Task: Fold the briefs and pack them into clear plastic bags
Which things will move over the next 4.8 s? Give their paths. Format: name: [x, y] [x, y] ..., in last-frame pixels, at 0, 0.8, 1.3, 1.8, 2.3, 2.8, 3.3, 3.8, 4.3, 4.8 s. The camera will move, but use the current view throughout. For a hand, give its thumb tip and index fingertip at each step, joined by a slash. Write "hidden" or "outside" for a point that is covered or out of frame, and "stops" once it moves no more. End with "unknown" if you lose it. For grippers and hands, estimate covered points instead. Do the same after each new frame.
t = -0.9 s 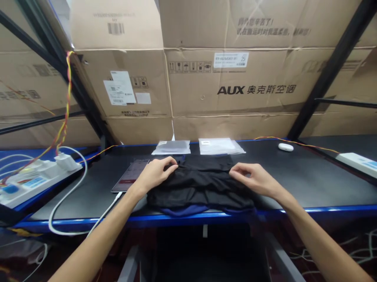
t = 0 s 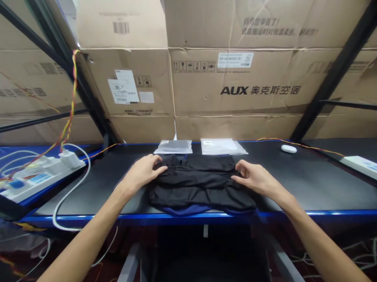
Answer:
black briefs: [201, 174] [191, 172] [213, 173] [213, 172] [210, 172] [233, 173] [228, 172] [222, 178] stops
left hand: [167, 167]/[162, 163] [171, 159]/[170, 157] [205, 185]/[211, 180] [201, 175]/[203, 170] [189, 172]/[180, 177] [236, 181]/[236, 171] [220, 179]/[221, 166] [194, 180]/[196, 167] [206, 163]/[208, 156] [208, 162]/[209, 157]
right hand: [233, 176]/[237, 173] [191, 190]/[184, 176] [222, 179]/[215, 169] [227, 175]/[221, 167] [228, 178]/[222, 168] [247, 175]/[240, 168] [243, 166]/[234, 158] [224, 187]/[212, 171] [225, 193]/[212, 171] [225, 192]/[213, 170]

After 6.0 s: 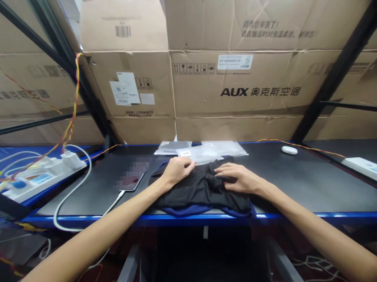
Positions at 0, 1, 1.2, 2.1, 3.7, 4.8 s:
black briefs: [218, 176] [205, 175] [205, 176] [200, 166] [202, 158] [201, 162]
left hand: [195, 163]/[194, 168] [192, 171]/[195, 175] [193, 170]/[195, 174] [191, 168]/[193, 172] [189, 169]/[194, 172] [181, 164]/[182, 164]
right hand: [223, 184]/[214, 179] [211, 186]/[200, 173] [212, 187]/[200, 174] [203, 169]/[200, 163] [206, 161]/[198, 156] [224, 163]/[218, 160]

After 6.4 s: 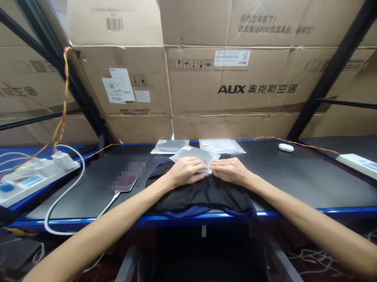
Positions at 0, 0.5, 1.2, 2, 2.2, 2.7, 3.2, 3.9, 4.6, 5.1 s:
black briefs: [196, 157] [196, 158] [202, 158] [202, 163] [200, 163] [207, 164] [181, 138] [173, 142] stops
black briefs: [200, 191] [200, 191] [200, 191] [200, 191] [200, 191] [200, 191] [200, 191] [198, 185] [200, 187] [200, 184]
clear plastic bag: [196, 157] [196, 157] [201, 157] [202, 163] [200, 164] [207, 164] [181, 138] [173, 142] stops
left hand: [206, 175]/[205, 171] [206, 173]/[205, 172] [202, 171]/[202, 172] [176, 167]/[175, 169] [172, 167]/[170, 170] [195, 170]/[205, 162] [171, 144]/[177, 137] [192, 173]/[197, 159] [193, 185]/[199, 168] [187, 157]/[191, 155]
right hand: [214, 170]/[209, 170] [215, 170]/[209, 170] [215, 171]/[209, 172] [227, 177]/[221, 177] [227, 177]/[220, 177] [227, 175]/[219, 175] [222, 178]/[217, 179] [214, 178]/[207, 169] [213, 186]/[204, 170] [221, 156]/[218, 157]

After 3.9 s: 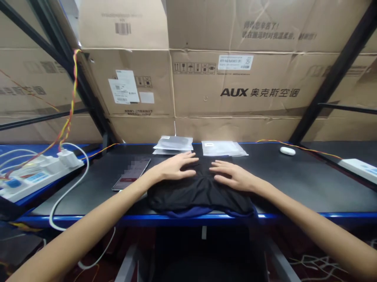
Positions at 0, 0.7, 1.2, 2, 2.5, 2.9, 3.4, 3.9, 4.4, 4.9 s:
black briefs: [201, 186] [203, 187] [202, 184] [203, 186] [203, 186] [203, 187] [204, 179] [202, 177] [190, 178] [189, 179]
left hand: [194, 174]/[199, 160] [195, 186]/[201, 169] [188, 158]/[192, 157] [185, 164]/[190, 166] [186, 173]/[192, 169] [176, 216]/[174, 201] [177, 175]/[177, 178] [178, 170]/[177, 170] [169, 173]/[154, 178] [165, 177]/[148, 184]
right hand: [216, 179]/[209, 170] [214, 188]/[205, 171] [222, 158]/[219, 159] [231, 169]/[223, 168] [230, 178]/[224, 173] [242, 209]/[236, 202] [239, 179]/[240, 185] [233, 176]/[239, 177] [200, 188]/[196, 175] [199, 192]/[193, 177]

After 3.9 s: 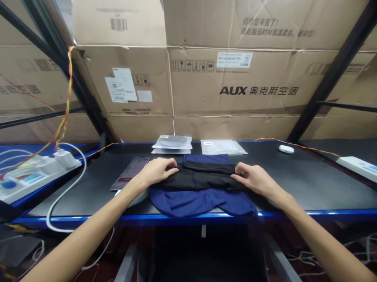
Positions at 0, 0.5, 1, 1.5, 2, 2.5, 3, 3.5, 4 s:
black briefs: [201, 176] [190, 177] [189, 178] [204, 175] [215, 175] [210, 175] [210, 175] [232, 173] [230, 174]
left hand: [178, 170]/[176, 169] [168, 172]/[153, 177] [165, 177]/[147, 183] [192, 156]/[189, 155] [214, 192]/[211, 186] [192, 175]/[178, 182] [188, 172]/[185, 173] [228, 176]/[231, 166] [225, 188]/[229, 173]
right hand: [233, 175]/[238, 176] [200, 188]/[195, 174] [198, 191]/[193, 177] [221, 179]/[216, 169] [229, 180]/[223, 170] [228, 181]/[223, 172] [229, 181]/[223, 171] [252, 179]/[245, 170] [247, 170]/[238, 162]

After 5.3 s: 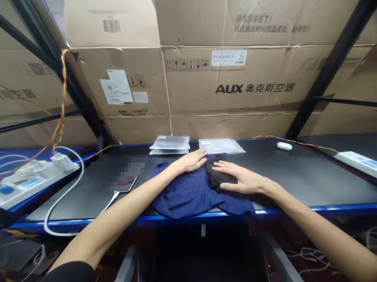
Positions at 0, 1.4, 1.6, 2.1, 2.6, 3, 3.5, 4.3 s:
black briefs: [221, 175] [218, 166] [207, 170] [205, 168] [204, 160] [202, 162] [204, 159] [201, 155]
clear plastic bag: [219, 146] [200, 154] [204, 154] stops
left hand: [206, 160]/[209, 154] [193, 165]/[194, 160] [192, 167]/[199, 159] [193, 167]/[200, 161] [192, 167]/[198, 169] stops
right hand: [222, 188]/[212, 168] [224, 176]/[214, 166] [215, 180]/[205, 172] [211, 180]/[200, 170] [206, 163]/[205, 161] [206, 171]/[198, 164] [201, 167]/[200, 160] [204, 164]/[200, 156]

